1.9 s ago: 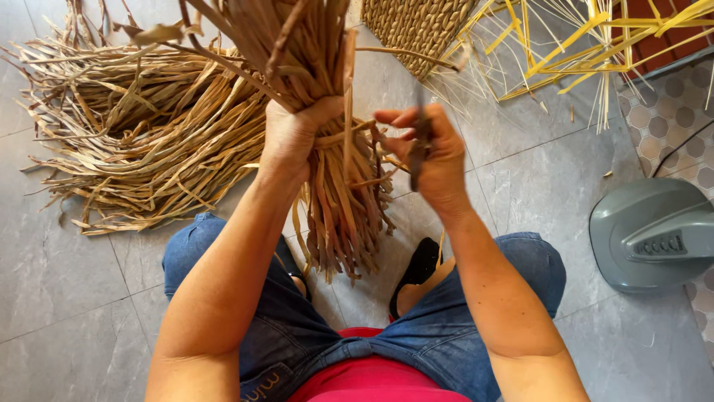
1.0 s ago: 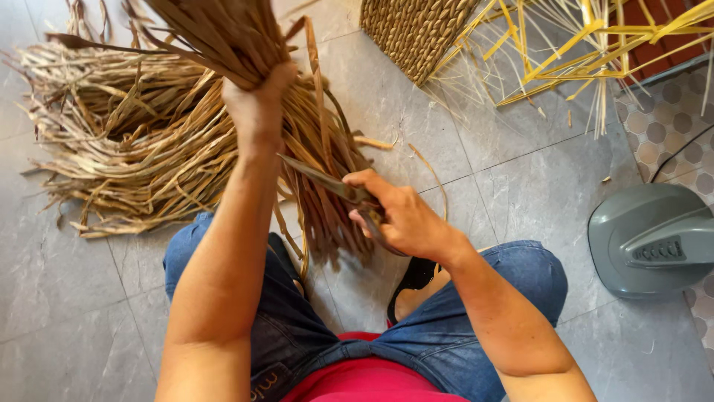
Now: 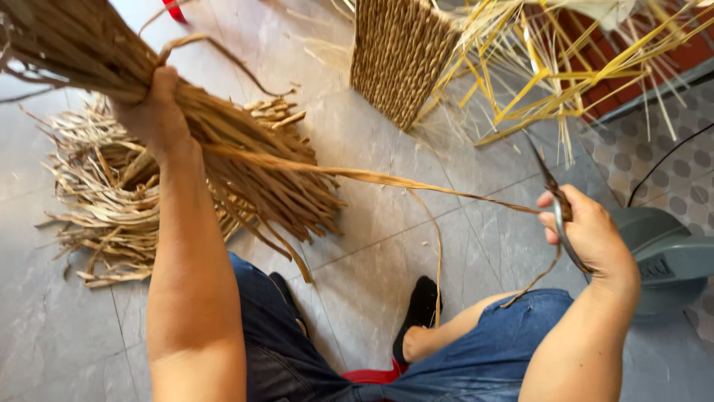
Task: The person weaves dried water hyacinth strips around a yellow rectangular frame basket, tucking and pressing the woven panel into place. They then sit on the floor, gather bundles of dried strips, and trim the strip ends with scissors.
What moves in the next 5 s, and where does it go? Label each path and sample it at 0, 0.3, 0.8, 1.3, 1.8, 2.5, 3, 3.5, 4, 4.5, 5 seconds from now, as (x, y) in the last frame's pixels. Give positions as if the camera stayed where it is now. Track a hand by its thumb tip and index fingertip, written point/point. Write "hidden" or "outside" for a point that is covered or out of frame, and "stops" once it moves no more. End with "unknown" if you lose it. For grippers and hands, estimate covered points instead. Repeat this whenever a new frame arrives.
metal scissors: (556, 192) (565, 190) (547, 195) (581, 206) (453, 300) (409, 261) (475, 233) (512, 251) (461, 267) (485, 276) (463, 284)
bundle of dried hyacinth strips: (167, 100) (147, 102) (193, 202) (263, 257) (271, 249) (298, 241) stops
thin curly dried strip: (390, 181) (504, 182) (490, 200) (487, 206) (408, 272) (386, 279) stops
dried hyacinth strip: hidden hidden hidden hidden hidden hidden (356, 158) (433, 252) (403, 279) (396, 292) (393, 303)
left hand: (167, 71)/(131, 57) (135, 71)/(122, 67) (125, 203)/(135, 196) (252, 329)/(252, 331) (277, 294)/(275, 291) (284, 220)/(286, 215) (329, 173)/(337, 173) (395, 254)/(401, 240) (410, 266)/(411, 259) (410, 273)/(410, 263) (407, 281)/(408, 268)
right hand: (542, 217)/(544, 207) (550, 212)/(554, 199) (534, 217)/(534, 200) (559, 233)/(564, 206) (441, 329)/(428, 301) (396, 281)/(401, 262) (443, 239)/(455, 217) (453, 249)/(480, 232) (421, 272)/(441, 249) (428, 276)/(456, 256) (414, 278)/(445, 262)

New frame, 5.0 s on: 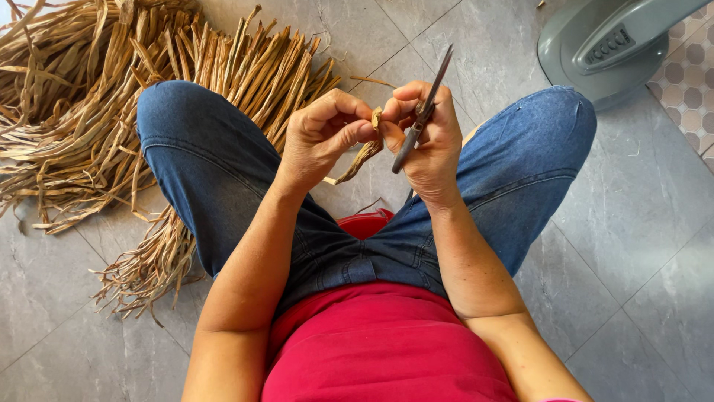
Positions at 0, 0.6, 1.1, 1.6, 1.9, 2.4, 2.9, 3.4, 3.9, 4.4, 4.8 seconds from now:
metal scissors: (425, 112) (431, 110) (417, 109) (371, 118) (370, 123) (367, 121) (356, 115) (582, 109) (674, 135) (446, 122) (438, 127)
dried hyacinth strip: (363, 156) (362, 161) (353, 156) (347, 153) (346, 156) (343, 151) (331, 160) (444, 133) (416, 122) (368, 217) (363, 231)
left hand: (370, 128)/(368, 118) (370, 120)/(363, 117) (356, 108)/(360, 100) (339, 96)/(340, 92) (339, 96)/(335, 97) (339, 93)/(336, 93) (341, 119)/(337, 115) (374, 119)/(395, 129) (247, 31)/(264, 22) (356, 102)/(361, 116) (372, 123)/(370, 134)
right hand: (377, 125)/(402, 94) (383, 123)/(408, 99) (378, 133)/(403, 78) (347, 166)/(372, 103) (345, 164)/(370, 114) (347, 155)/(360, 123) (338, 140)/(350, 108) (514, 123)/(538, 100) (601, 138)/(613, 129) (419, 155)/(433, 119) (415, 151)/(421, 121)

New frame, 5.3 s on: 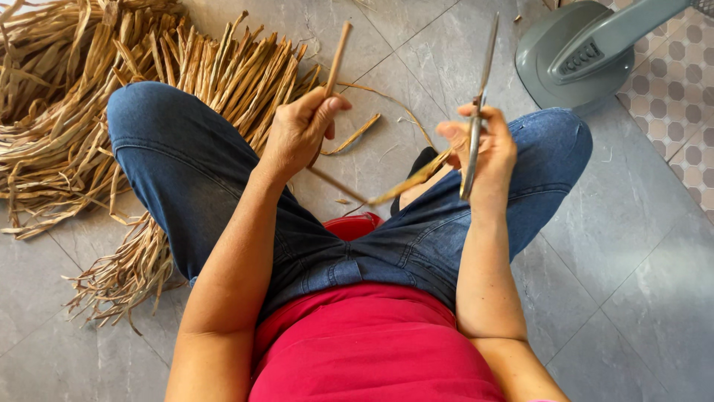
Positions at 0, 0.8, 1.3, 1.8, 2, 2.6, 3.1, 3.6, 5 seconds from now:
metal scissors: (477, 109) (532, 58) (601, 108) (524, 156) (511, 156) (528, 112) (485, 69) (514, 28) (447, 94)
dried hyacinth strip: (368, 202) (421, 52) (444, 120) stops
dried hyacinth strip: hidden hidden hidden hidden hidden hidden (287, 118) (396, 88) (381, 152)
red plastic stool: (351, 227) (351, 227) (351, 303) (357, 351) (365, 365) (363, 242) stops
left hand: (338, 100)/(344, 108) (387, 66)/(388, 62) (340, 317)/(340, 295) (348, 378)/(356, 342) (366, 394)/(371, 357) (308, 157)/(304, 151) (280, 119)/(275, 120) (367, 109)/(375, 115) (380, 136)/(372, 129)
right hand: (449, 127)/(462, 115) (501, 35)/(510, 31) (586, 130)/(606, 100) (520, 177)/(533, 140) (512, 179)/(524, 141) (514, 146)/(531, 106) (474, 100)/(493, 63) (462, 62)/(489, 34) (395, 134)/(417, 90)

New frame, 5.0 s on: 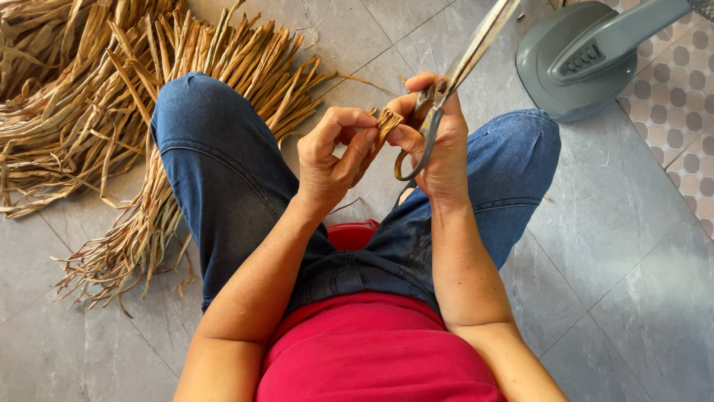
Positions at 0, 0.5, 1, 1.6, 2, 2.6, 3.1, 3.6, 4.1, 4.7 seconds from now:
metal scissors: (442, 89) (421, 113) (427, 100) (419, 124) (415, 117) (433, 98) (433, 90) (389, 120) (377, 129) (381, 112)
dried hyacinth strip: (374, 145) (385, 174) (381, 190) (375, 179) (373, 190) (373, 194) (388, 178) (368, 173) (362, 187) (369, 175)
left hand: (374, 129)/(366, 122) (370, 142)/(370, 121) (362, 134)/(367, 127) (371, 133)/(365, 130) (367, 131)/(361, 130) (378, 135)/(374, 130) (391, 128)/(388, 126) (360, 106)/(359, 107) (356, 110)/(355, 109) (366, 110)/(366, 109)
right hand: (389, 128)/(412, 84) (378, 126)/(407, 101) (380, 128)/(403, 97) (374, 140)/(406, 104) (380, 134)/(400, 107) (381, 129)/(406, 90) (396, 119)/(420, 88) (367, 157)/(378, 114) (355, 165)/(367, 125) (367, 146)/(378, 115)

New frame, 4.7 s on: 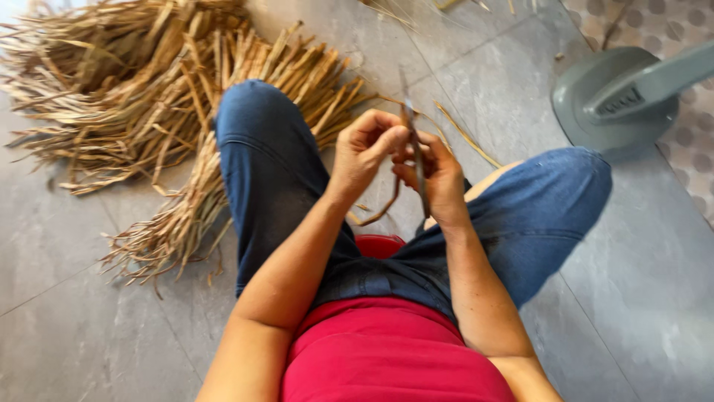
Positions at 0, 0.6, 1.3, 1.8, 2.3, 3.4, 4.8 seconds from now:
metal scissors: (413, 134) (577, 128) (512, 122) (457, 121) (452, 121) (446, 126) hidden
dried hyacinth strip: (395, 192) (441, 141) (385, 165) (372, 190) (402, 141) (392, 132) (588, 120)
left hand: (399, 131)/(399, 130) (394, 111)/(410, 108) (329, 74)/(332, 50) (354, 130)/(360, 119) (361, 176)/(370, 162) (367, 152)/(369, 147) (427, 74)/(416, 64)
right hand: (396, 164)/(409, 136) (538, 129)/(557, 115) (483, 133)/(515, 109) (434, 147)/(459, 120) (435, 140)/(450, 121) (424, 150)/(447, 123) unknown

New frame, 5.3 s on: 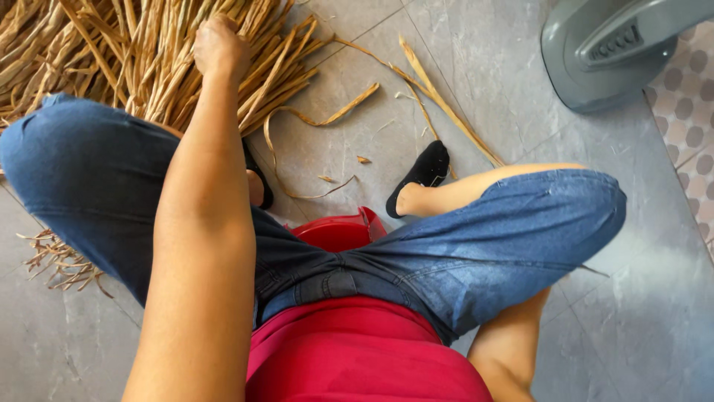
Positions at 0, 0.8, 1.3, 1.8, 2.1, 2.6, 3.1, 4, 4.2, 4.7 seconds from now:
metal scissors: hidden (661, 125) (622, 110) (557, 74) (527, 65) (420, 89) (377, 93) (399, 91) (412, 101) (620, 100)
dried hyacinth strip: hidden hidden (252, 83) (386, 86) (389, 147) (360, 170) (355, 164) (352, 169) (372, 152) (405, 84)
left hand: (238, 31)/(235, 19) (235, 112)/(230, 118) (235, 91)/(229, 95) (385, 118)/(399, 110) (376, 174)/(390, 165) (376, 117)/(379, 101) (352, 82)/(350, 78) (359, 81)/(356, 84) (373, 85)/(378, 86) (314, 33)/(331, 30)
right hand: (546, 206)/(547, 203) (602, 149)/(639, 127) (569, 140)/(603, 113) (512, 95)/(534, 73) (469, 95)/(497, 63) (378, 120)/(400, 86) (354, 150)/(378, 93) (364, 128)/(380, 92) (386, 107)/(399, 85) (565, 105)/(590, 73)

